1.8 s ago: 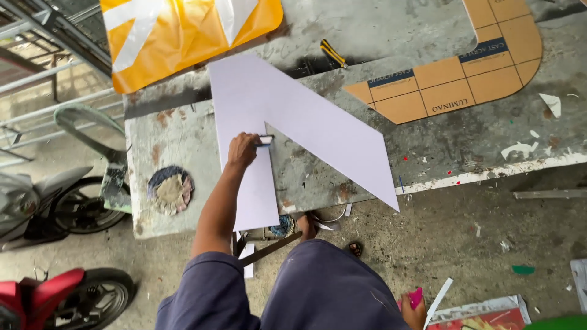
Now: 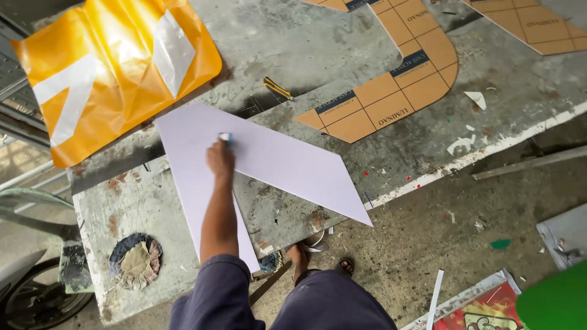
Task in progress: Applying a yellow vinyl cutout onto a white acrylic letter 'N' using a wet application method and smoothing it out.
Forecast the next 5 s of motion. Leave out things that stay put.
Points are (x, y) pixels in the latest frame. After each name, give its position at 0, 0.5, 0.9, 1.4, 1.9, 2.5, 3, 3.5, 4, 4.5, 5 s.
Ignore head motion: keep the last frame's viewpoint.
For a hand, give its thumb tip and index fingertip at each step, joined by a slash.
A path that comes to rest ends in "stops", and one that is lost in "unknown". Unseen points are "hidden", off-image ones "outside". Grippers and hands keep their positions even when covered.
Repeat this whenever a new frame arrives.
blue and white squeegee: (226, 138) (387, 216) (381, 233) (207, 284) (133, 261) (127, 259) stops
pink spray bottle: hidden hidden hidden (363, 234) (258, 169) (249, 168) (291, 211) (321, 244) (352, 178) (400, 212) (407, 223)
left hand: (228, 152)/(223, 142) (382, 228)/(381, 215) (377, 236)/(370, 228) (212, 279)/(203, 280) (135, 260)/(118, 268) (182, 297)/(165, 303) (290, 310)/(287, 303) (318, 305)/(317, 306) (316, 316)/(318, 315) (288, 279)/(286, 278) (276, 261)/(273, 259)

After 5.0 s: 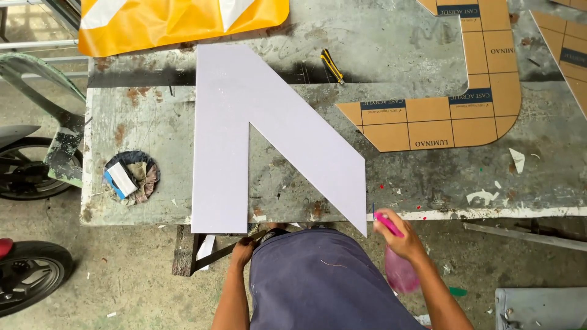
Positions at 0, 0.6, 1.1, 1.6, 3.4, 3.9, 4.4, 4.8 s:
pink spray bottle: (399, 261) (306, 144) (340, 202) (450, 213) (444, 187) stops
yellow vinyl sheet with white backing: (183, 20) (183, 20) (183, 20) (183, 20) outside outside outside outside
yellow and black utility knife: (332, 66) (332, 66) (332, 66) (332, 66) (332, 66) (328, 63) (471, 47) (529, 199)
left hand: (258, 237)/(255, 234) (247, 261)/(246, 261) (178, 152)/(191, 147) (152, 35)/(162, 43) outside unknown
right hand: (375, 227)/(373, 218) (277, 110)/(278, 106) (322, 168)/(321, 156) (472, 197)/(487, 196) (360, 140)/(366, 132) (324, 78)/(329, 63) (452, 76)/(455, 71) (488, 199)/(511, 194)

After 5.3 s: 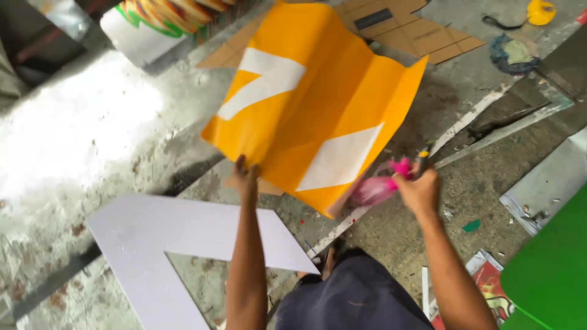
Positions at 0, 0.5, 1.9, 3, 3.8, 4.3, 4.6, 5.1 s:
pink spray bottle: (381, 186) (469, 93) (488, 67) stops
yellow vinyl sheet with white backing: (312, 110) (322, 123) (326, 119) (332, 112) stops
yellow and black utility knife: (423, 161) (522, 61) (452, 69) (456, 77) (450, 78) (453, 77) (453, 77) (453, 83)
left hand: (253, 160)/(238, 153) (297, 194)/(287, 187) (380, 184)/(366, 180) (431, 104)/(428, 101) (432, 101)/(427, 101) (432, 101)/(427, 103) (431, 101)/(427, 103) (428, 106)/(423, 109)
right hand: (391, 177)/(401, 177) (485, 79)/(505, 75) (427, 93)/(444, 86) (439, 99)/(452, 93) (433, 98)/(445, 92) (438, 97)/(450, 92) stops

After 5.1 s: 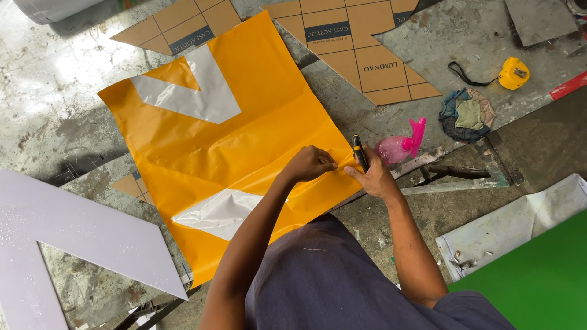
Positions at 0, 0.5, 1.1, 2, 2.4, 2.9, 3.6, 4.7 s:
yellow vinyl sheet with white backing: (233, 145) (233, 144) (236, 145) (237, 140) (240, 139) (240, 143) (250, 148) (254, 147)
yellow and black utility knife: (360, 153) (361, 152) (361, 152) (347, 148) stops
yellow vinyl letter cutout: hidden hidden (254, 145) (284, 141) (269, 130) (244, 125) (207, 109) (147, 88)
left hand: (336, 165)/(335, 165) (338, 163)/(335, 163) (336, 160)/(328, 159) (271, 120)/(270, 123) (243, 99)/(241, 103) (201, 90)/(200, 96) (121, 64)/(126, 77) outside/(19, 55)
right hand: (343, 167)/(355, 164) (346, 167)/(359, 164) (347, 166)/(359, 163) (350, 158)/(354, 153) (352, 161)/(353, 154) (355, 156)/(355, 154) (356, 158)/(354, 151) (356, 160)/(356, 148)

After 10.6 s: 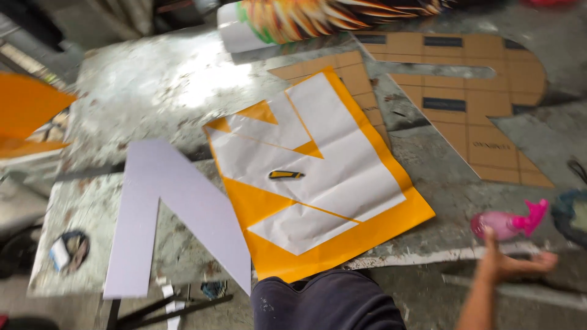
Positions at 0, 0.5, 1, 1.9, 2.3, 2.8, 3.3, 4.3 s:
pink spray bottle: (506, 224) (502, 213) (383, 303) outside outside outside outside outside
right hand: (483, 224)/(541, 243) (492, 191)/(508, 174) (376, 274)/(364, 260) outside outside outside outside outside

